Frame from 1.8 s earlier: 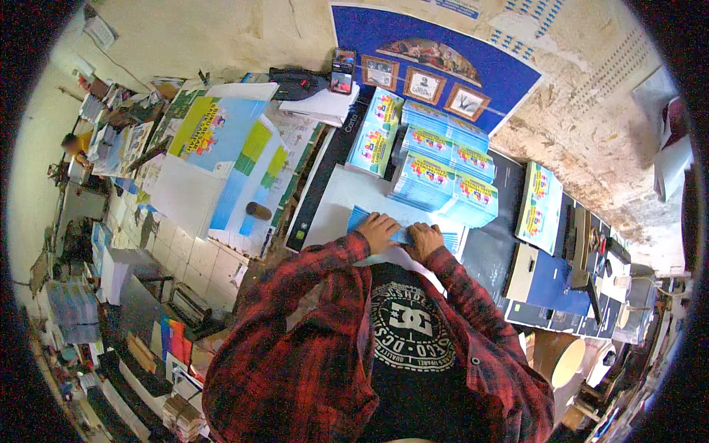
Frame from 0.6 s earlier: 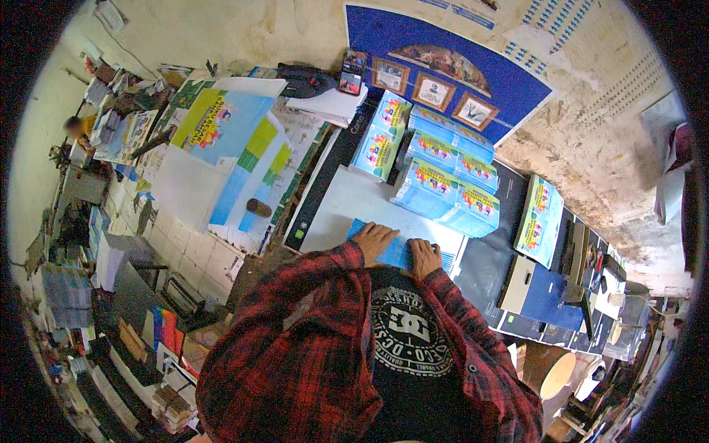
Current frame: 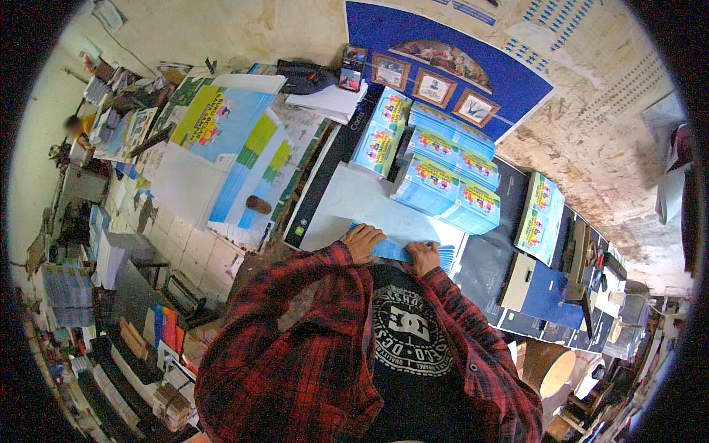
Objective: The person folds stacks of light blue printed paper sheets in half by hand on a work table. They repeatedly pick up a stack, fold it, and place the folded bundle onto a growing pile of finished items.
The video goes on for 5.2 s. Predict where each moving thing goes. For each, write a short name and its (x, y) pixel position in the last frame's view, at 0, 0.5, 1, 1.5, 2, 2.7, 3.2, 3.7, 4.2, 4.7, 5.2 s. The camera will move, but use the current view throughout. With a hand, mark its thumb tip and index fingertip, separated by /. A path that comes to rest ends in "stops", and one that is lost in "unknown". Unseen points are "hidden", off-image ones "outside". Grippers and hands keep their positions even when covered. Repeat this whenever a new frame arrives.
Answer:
stack of folded light blue printed sheets: (395, 249) (401, 250) (401, 252) (403, 255) (406, 257) (403, 257) (402, 256) (401, 254) (399, 255) (405, 236) (402, 237)
left hand: (377, 254)/(384, 236) (383, 256)/(387, 237) (381, 256)/(386, 239) (380, 260)/(387, 242) (380, 260)/(385, 242) (364, 258)/(371, 240) (352, 256)/(363, 237) (352, 252)/(361, 235) (349, 255)/(353, 231) (354, 237)/(355, 214) (363, 244)/(348, 212)
right hand: (404, 261)/(408, 247) (414, 263)/(422, 246) (415, 268)/(422, 251) (427, 272)/(434, 258) (438, 276)/(447, 260) (442, 281)/(448, 266) (442, 282)/(448, 264) (446, 279)/(450, 263) (441, 277)/(450, 257) (452, 259)/(461, 241) (436, 262)/(455, 240)

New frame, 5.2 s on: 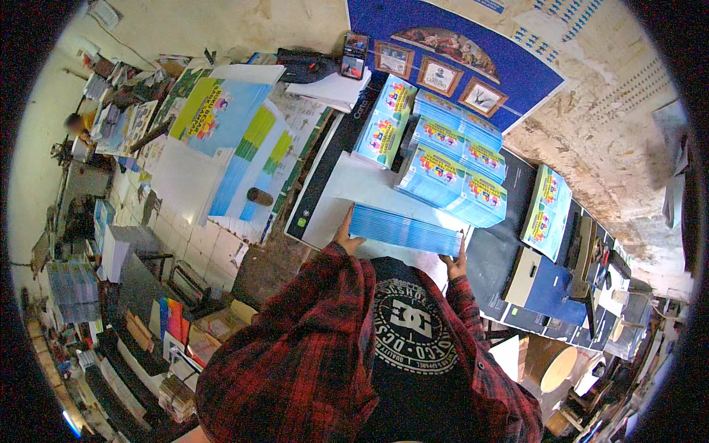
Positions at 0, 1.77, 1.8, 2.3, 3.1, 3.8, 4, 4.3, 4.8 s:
left hand: (366, 237)/(351, 204) (360, 241)/(366, 216) (361, 240)/(368, 216) (382, 238)/(391, 221) (371, 239)/(374, 219) (353, 246)/(344, 210) (363, 246)/(349, 211) (360, 243)/(347, 210) (358, 242)/(348, 210)
right hand: (440, 256)/(460, 234) (445, 263)/(454, 239) (446, 261)/(453, 240) (414, 247)/(421, 229) (427, 254)/(440, 237) (436, 265)/(454, 234) (433, 260)/(455, 237) stops

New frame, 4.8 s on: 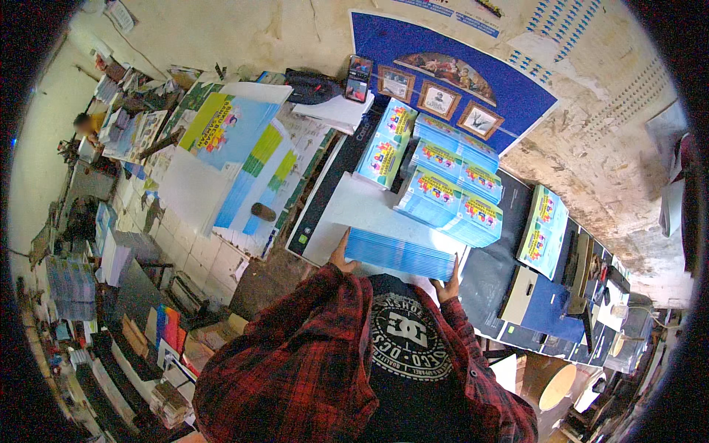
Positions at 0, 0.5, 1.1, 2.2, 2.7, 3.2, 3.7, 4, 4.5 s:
stack of folded light blue printed sheets: (400, 254) (401, 248) (405, 246) (398, 256) (394, 264) (391, 258) (391, 262) (401, 269) (399, 265)
left hand: (357, 259)/(349, 228) (360, 256)/(347, 222) (358, 242)/(357, 221) (382, 264)/(395, 245) (357, 263)/(361, 245) (358, 255)/(364, 242) (358, 254)/(363, 244) (356, 262)/(365, 245) (357, 268)/(352, 236)
right hand: (431, 279)/(457, 254) (433, 273)/(460, 251) (444, 270)/(459, 252) (402, 269)/(409, 249) (430, 281)/(438, 267) (395, 269)/(401, 249) (415, 278)/(420, 260) (441, 284)/(447, 270) (431, 287)/(454, 262)

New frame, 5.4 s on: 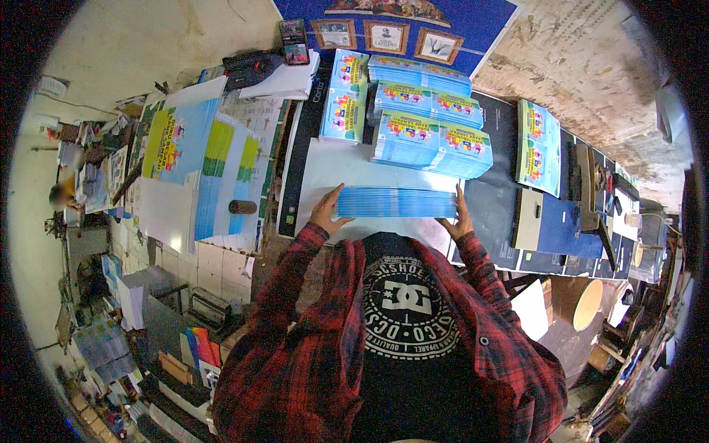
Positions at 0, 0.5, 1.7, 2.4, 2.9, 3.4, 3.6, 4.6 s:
left hand: (351, 218)/(339, 184) (347, 215)/(340, 198) (353, 216)/(349, 181) (368, 213)/(376, 190) (368, 203)/(373, 192) (382, 221)/(387, 198) (383, 221)/(386, 202) (382, 220)/(385, 204)
right hand: (437, 218)/(457, 186) (437, 219)/(446, 195) (440, 218)/(452, 189) (406, 216)/(408, 189) (420, 217)/(425, 199) (433, 225)/(441, 205) (416, 227)/(421, 203) (439, 226)/(443, 209)

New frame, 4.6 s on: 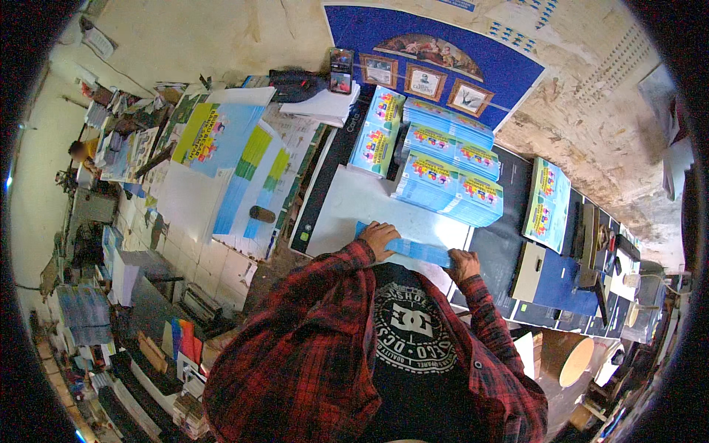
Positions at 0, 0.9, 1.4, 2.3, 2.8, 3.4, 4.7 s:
stack of folded light blue printed sheets: (408, 248) (407, 249) (410, 240) (410, 239) (383, 196) (387, 118) (384, 125)
left hand: (392, 253)/(398, 238) (366, 252)/(365, 226) (369, 247)/(356, 215) (403, 239)/(411, 230) (372, 215)/(361, 191) (384, 120)/(375, 117) (355, 238)/(356, 228)
right hand: (444, 268)/(451, 252) (444, 274)/(454, 248) (445, 261)/(464, 241) (444, 259)/(458, 245) (441, 278)/(455, 257) (421, 283)/(442, 255) (398, 300)/(425, 278)

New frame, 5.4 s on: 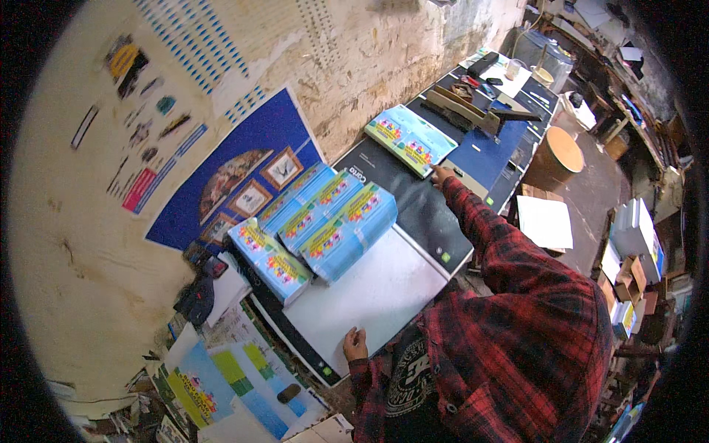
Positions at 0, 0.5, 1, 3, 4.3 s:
stack of light blue printed sheets: (411, 138) (406, 140) (411, 134) (344, 323) (343, 349)
left hand: (363, 330)/(354, 328) (413, 294)/(401, 296) (407, 289)/(390, 291) (344, 343)/(335, 349) (346, 350)/(345, 356)
right hand: (429, 167)/(435, 167) (426, 146)/(426, 160) (421, 140)/(422, 138) (364, 307)/(355, 293) (377, 347)/(353, 340)

